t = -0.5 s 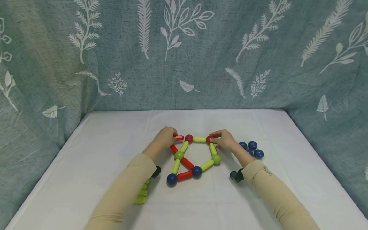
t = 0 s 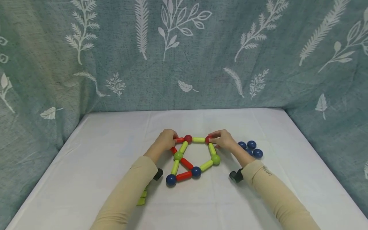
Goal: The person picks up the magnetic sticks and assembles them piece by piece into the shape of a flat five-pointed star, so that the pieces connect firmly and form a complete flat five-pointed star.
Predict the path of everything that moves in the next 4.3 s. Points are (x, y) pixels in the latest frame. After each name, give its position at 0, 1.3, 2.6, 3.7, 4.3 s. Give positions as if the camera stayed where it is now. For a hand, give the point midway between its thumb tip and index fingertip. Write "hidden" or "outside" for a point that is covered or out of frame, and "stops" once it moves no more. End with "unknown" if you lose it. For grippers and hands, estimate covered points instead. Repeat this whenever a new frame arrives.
red magnetic stick: (179, 141) (185, 137) (201, 136) stops
dark blue magnetic ball: (251, 145) (251, 145) (251, 145) (251, 145) (226, 128)
left hand: (170, 139) (161, 166) (160, 145) stops
right hand: (201, 137) (206, 145) (216, 149) (241, 142) (217, 126)

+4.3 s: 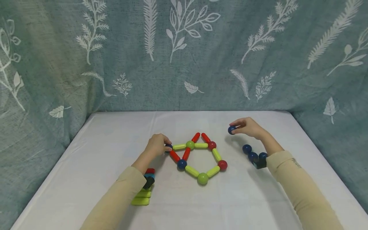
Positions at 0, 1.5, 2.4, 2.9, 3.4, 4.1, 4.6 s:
red magnetic stick: (206, 138) (206, 138) (204, 138) (195, 137) (185, 141) stops
dark blue magnetic ball: (232, 130) (201, 131) (198, 131) (185, 134) (174, 141) stops
left hand: (165, 145) (165, 145) (164, 148) (165, 166) (172, 179) (160, 173) (140, 170)
right hand: (223, 128) (195, 130) (214, 162) (215, 148) (210, 139) stops

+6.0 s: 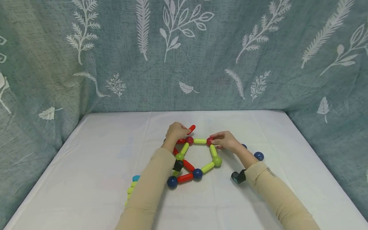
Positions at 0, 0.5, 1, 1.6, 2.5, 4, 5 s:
red magnetic stick: (181, 142) (181, 142) (181, 142) (181, 142) (181, 142) (176, 166) (176, 169)
dark blue magnetic ball: (168, 142) (168, 142) (168, 142) (167, 143) (168, 143) (171, 181) (172, 182)
red magnetic stick: (190, 130) (195, 132) (195, 132) (194, 133) (194, 133) (172, 148) (172, 151)
left hand: (182, 131) (186, 135) (184, 135) (163, 138) (163, 138) (166, 175) (140, 169)
right hand: (203, 139) (204, 139) (203, 139) (203, 139) (208, 145) (202, 139) (201, 140)

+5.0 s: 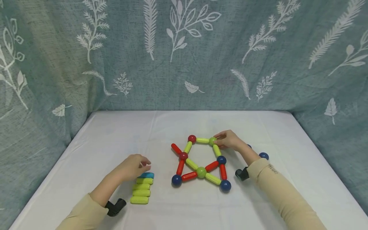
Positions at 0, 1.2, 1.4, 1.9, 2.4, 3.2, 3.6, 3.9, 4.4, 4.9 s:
red magnetic stick: (181, 167) (181, 167) (181, 167) (181, 167) (181, 167) (177, 162) (180, 151) (182, 148) stops
dark blue magnetic ball: (177, 180) (177, 180) (177, 180) (177, 180) (177, 180) (170, 173) (170, 153) (171, 149) stops
red magnetic stick: (177, 149) (177, 149) (177, 149) (177, 149) (177, 149) (177, 145) (192, 138) (197, 137) stops
light blue magnetic stick: (146, 176) (174, 137) (179, 137) (183, 140) (183, 140) (184, 138) (203, 136) (208, 138) stops
left hand: (145, 166) (166, 138) (171, 137) (174, 140) (173, 138) (167, 171) (166, 154) (167, 147) stops
right hand: (206, 139) (206, 139) (206, 139) (207, 139) (207, 139) (207, 143) (216, 158) (216, 164) (214, 167) (238, 153)

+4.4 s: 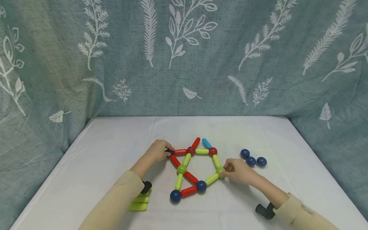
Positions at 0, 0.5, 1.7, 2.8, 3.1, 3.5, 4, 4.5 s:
dark blue magnetic ball: (262, 162) hidden (261, 152) (206, 133) (202, 134) stops
right hand: (214, 171) (236, 157) (249, 150) (198, 132) (195, 133) (194, 138) (199, 134) (214, 164)

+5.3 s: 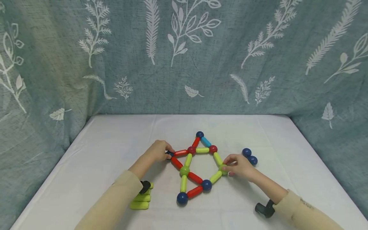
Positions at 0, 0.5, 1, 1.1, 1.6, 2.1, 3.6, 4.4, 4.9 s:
red magnetic stick: (181, 153) (179, 171) (182, 174) stops
dark blue magnetic ball: (170, 155) (172, 181) (180, 189) stops
red magnetic stick: (196, 142) (180, 152) (177, 157) stops
light blue magnetic stick: (206, 142) (187, 145) (181, 148) stops
dark blue magnetic ball: (200, 135) (176, 143) (170, 149) stops
lime green magnetic stick: hidden hidden (145, 185) (145, 185) (145, 185) (146, 184) (198, 136) stops
left hand: (166, 154) (168, 182) (174, 190) (174, 190) (144, 183) (137, 183) (187, 139) (185, 138) (166, 146)
right hand: (214, 165) (210, 149) (206, 144) stops

